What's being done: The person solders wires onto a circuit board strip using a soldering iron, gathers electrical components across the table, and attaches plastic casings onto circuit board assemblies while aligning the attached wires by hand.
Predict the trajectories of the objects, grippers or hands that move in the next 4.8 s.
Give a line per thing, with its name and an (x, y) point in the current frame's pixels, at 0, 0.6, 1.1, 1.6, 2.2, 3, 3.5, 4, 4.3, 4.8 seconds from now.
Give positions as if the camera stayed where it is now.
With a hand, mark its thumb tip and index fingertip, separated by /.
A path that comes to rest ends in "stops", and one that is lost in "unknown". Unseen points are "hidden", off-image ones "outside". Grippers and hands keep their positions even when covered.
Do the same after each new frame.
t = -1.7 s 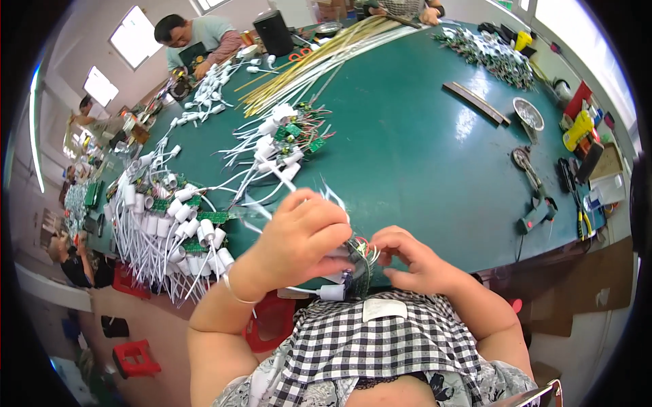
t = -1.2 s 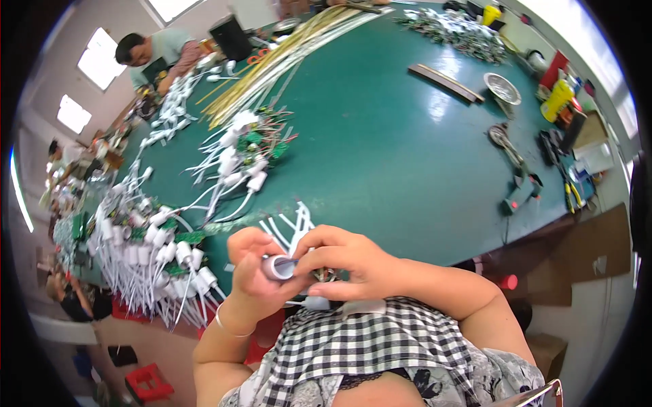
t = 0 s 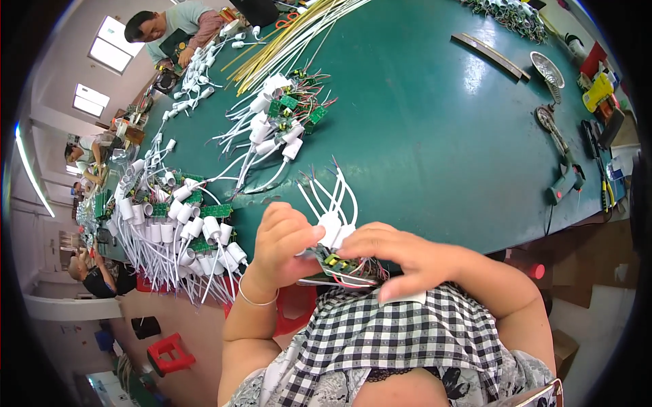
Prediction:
green circuit board strip with white sockets and wires: (338, 263) (381, 226) (387, 231) (388, 231) (380, 234) (373, 243) (367, 244) (369, 243) (374, 240) (380, 240)
left hand: (332, 253)/(323, 235) (382, 194)/(383, 171) (389, 194)/(378, 179) (391, 196)/(378, 179) (377, 201)/(371, 180) (354, 243)/(356, 209) (349, 247)/(352, 213) (355, 235)/(356, 204) (361, 221)/(358, 199) (374, 216)/(369, 194)
right hand: (376, 297)/(342, 255) (407, 210)/(412, 215) (419, 191)/(421, 192) (450, 138)/(446, 135) (417, 235)/(414, 211) (442, 241)/(448, 248) (387, 258)/(376, 248) (392, 256)/(394, 249) (436, 232)/(424, 226) (400, 248)/(399, 246)

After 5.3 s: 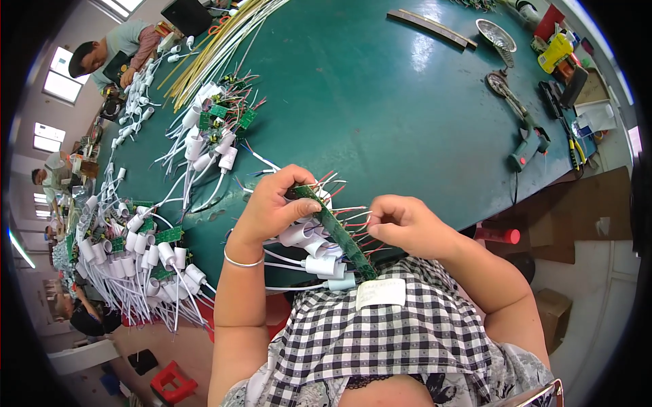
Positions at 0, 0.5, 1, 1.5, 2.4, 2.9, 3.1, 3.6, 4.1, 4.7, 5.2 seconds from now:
green circuit board strip with white sockets and wires: (328, 234) (329, 235) (330, 234) (319, 249) (340, 231) (332, 193) (339, 191) (351, 201) (348, 214) (353, 202) (353, 186)
left hand: (320, 208)/(313, 188) (321, 208)/(313, 189) (313, 207)/(305, 189) (291, 248)/(301, 229) (309, 214)/(315, 202) (291, 177)/(291, 165) (298, 174)/(299, 160) (307, 174)/(309, 162) (302, 202)/(306, 189) (326, 189)/(327, 178) (324, 168)/(320, 167)
right hand: (370, 232)/(372, 233) (354, 248)/(355, 239) (390, 240)/(394, 239) (385, 254)/(380, 250) (397, 253)/(401, 248) (400, 196)/(387, 184) (400, 186)/(392, 190) (419, 216)/(409, 211) (493, 195)/(484, 186) (399, 214)/(376, 197) (411, 189)/(408, 169)

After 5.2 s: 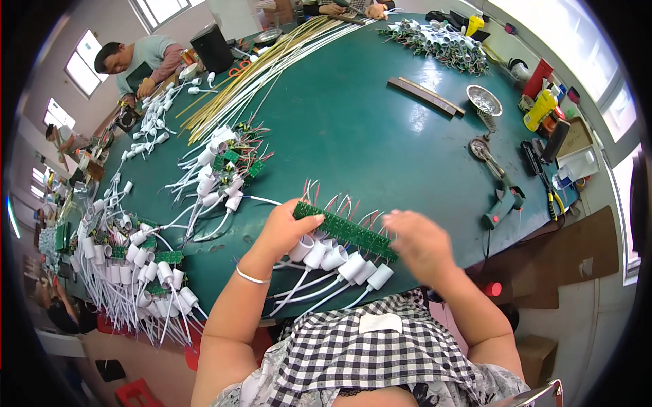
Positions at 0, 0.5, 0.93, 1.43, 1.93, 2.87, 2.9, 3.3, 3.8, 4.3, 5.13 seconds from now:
green circuit board strip with white sockets and wires: (342, 236) (341, 215) (287, 233) (279, 223) (283, 220) (298, 221) (297, 221) (291, 213) (292, 233) (254, 243) (230, 137)
short green circuit board piece with white sockets: hidden (371, 264) (376, 251) stops
left hand: (319, 219)/(316, 217) (339, 206)/(329, 198) (277, 239)/(282, 202) (277, 224)/(282, 194) (281, 216)/(284, 196) (292, 207)/(295, 200) (292, 208)/(295, 201) (290, 191)/(290, 194) (284, 205)/(293, 182) (239, 215)/(257, 195) (244, 96)/(250, 98)
right hand: (391, 242)/(389, 225) (373, 241)/(363, 224) (332, 205)/(317, 207) (300, 201)/(302, 201) (296, 203)/(304, 202) (307, 214)/(306, 205) (308, 214)/(307, 205) (291, 204)/(303, 195) (288, 220)/(288, 215) (253, 233)/(257, 228) (241, 108)/(240, 115)

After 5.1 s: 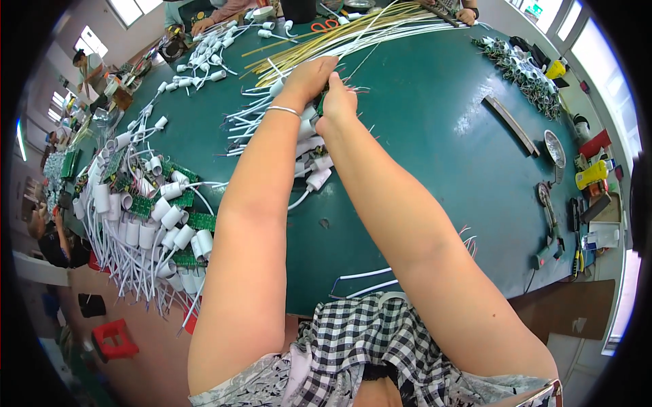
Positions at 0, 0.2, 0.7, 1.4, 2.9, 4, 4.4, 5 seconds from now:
short green circuit board piece with white sockets: (445, 264) (446, 263) (449, 260) (425, 252) (297, 118) hidden hidden hidden
green circuit board strip with white sockets and wires: hidden hidden hidden hidden hidden (93, 225) (468, 278) (429, 279)
left hand: (342, 59)/(341, 63) (320, 59)/(321, 53) (434, 236)/(420, 226) (410, 224)/(410, 194) (331, 84)/(315, 42) (85, 252)/(42, 227) (432, 318)/(471, 300) (421, 260)/(426, 213)
right hand: (336, 71)/(329, 78) (333, 78)/(333, 86) (466, 285)/(477, 285) (429, 237)/(418, 225) (297, 79)/(294, 73) (351, 131)/(290, 140) (461, 251)/(453, 200) (442, 263)/(422, 213)

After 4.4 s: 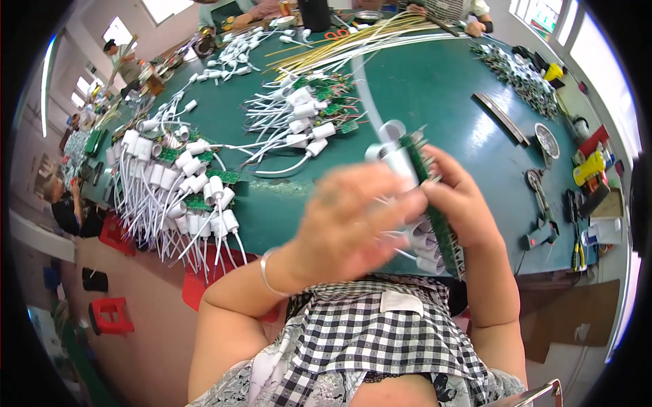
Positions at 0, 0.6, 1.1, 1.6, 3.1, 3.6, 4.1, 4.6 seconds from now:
green circuit board strip with white sockets and wires: (428, 203) (401, 221) (412, 233) (405, 235) (383, 242) (395, 248) (389, 252) (392, 239)
left hand: (397, 243)/(415, 194) (389, 196)/(393, 158) (392, 239)/(409, 197) (379, 258)/(398, 170) (371, 241)/(379, 219) (382, 245)/(381, 227) (387, 246)/(387, 237) (379, 221)/(380, 197)
right hand: (422, 183)/(416, 146) (410, 203)/(398, 169) (440, 221)/(408, 206) (395, 205)/(378, 214) (388, 269)/(390, 245) (433, 266)/(429, 228) (393, 268)/(394, 259) (410, 255)/(413, 250)

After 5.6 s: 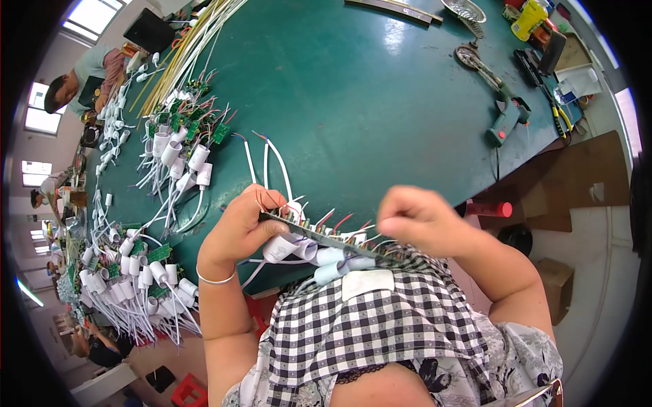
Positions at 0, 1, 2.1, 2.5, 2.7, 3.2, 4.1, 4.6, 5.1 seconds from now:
green circuit board strip with white sockets and wires: (321, 242) (328, 240) (339, 247) (338, 253) (337, 248) (346, 227) (339, 168) (309, 133) (281, 137)
left hand: (290, 232)/(280, 214) (277, 232)/(267, 215) (290, 229)/(283, 211) (288, 243)/(280, 230) (283, 242)/(276, 229) (309, 218)/(306, 210) (313, 154)/(305, 152) (298, 129)/(290, 122) (264, 144)/(253, 140)
right hand: (380, 228)/(381, 225) (440, 200)/(437, 203) (406, 259)/(406, 254) (443, 225)/(429, 224) (411, 266)/(383, 249) (407, 218)/(390, 216) (374, 163)/(386, 95) (370, 120)/(364, 64) (305, 124)/(304, 126)

